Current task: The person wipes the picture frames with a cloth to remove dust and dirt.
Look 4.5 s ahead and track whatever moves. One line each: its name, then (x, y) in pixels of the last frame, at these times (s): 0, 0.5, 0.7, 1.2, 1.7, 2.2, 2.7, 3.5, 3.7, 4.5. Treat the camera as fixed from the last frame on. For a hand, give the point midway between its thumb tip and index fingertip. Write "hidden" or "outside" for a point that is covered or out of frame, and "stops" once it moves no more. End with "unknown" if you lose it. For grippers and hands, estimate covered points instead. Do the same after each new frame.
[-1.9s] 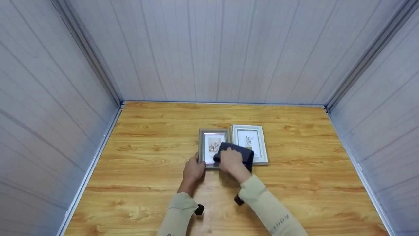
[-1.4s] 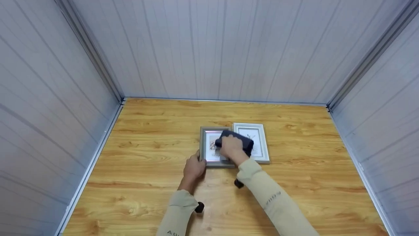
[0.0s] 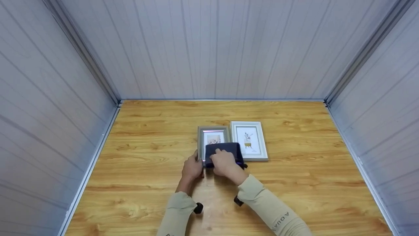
dark folded cleaning cloth: (225, 155) (220, 158) (228, 158) (220, 157) (232, 159) (232, 160) (221, 158) (220, 157) (219, 144) (229, 140)
right hand: (212, 162) (207, 162) (214, 162) (206, 162) (215, 163) (217, 163) (207, 161) (204, 158) (203, 148) (214, 144)

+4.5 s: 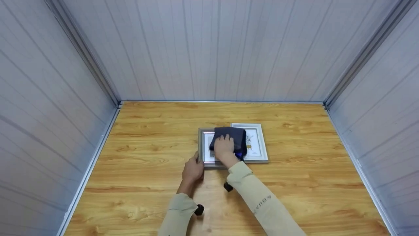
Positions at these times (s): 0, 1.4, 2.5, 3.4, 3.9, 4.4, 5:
dark folded cleaning cloth: (229, 142) (230, 141) (219, 138) (220, 144) (219, 135) (222, 154) (233, 153)
right hand: (215, 146) (214, 146) (205, 145) (206, 148) (204, 139) (206, 159) (216, 152)

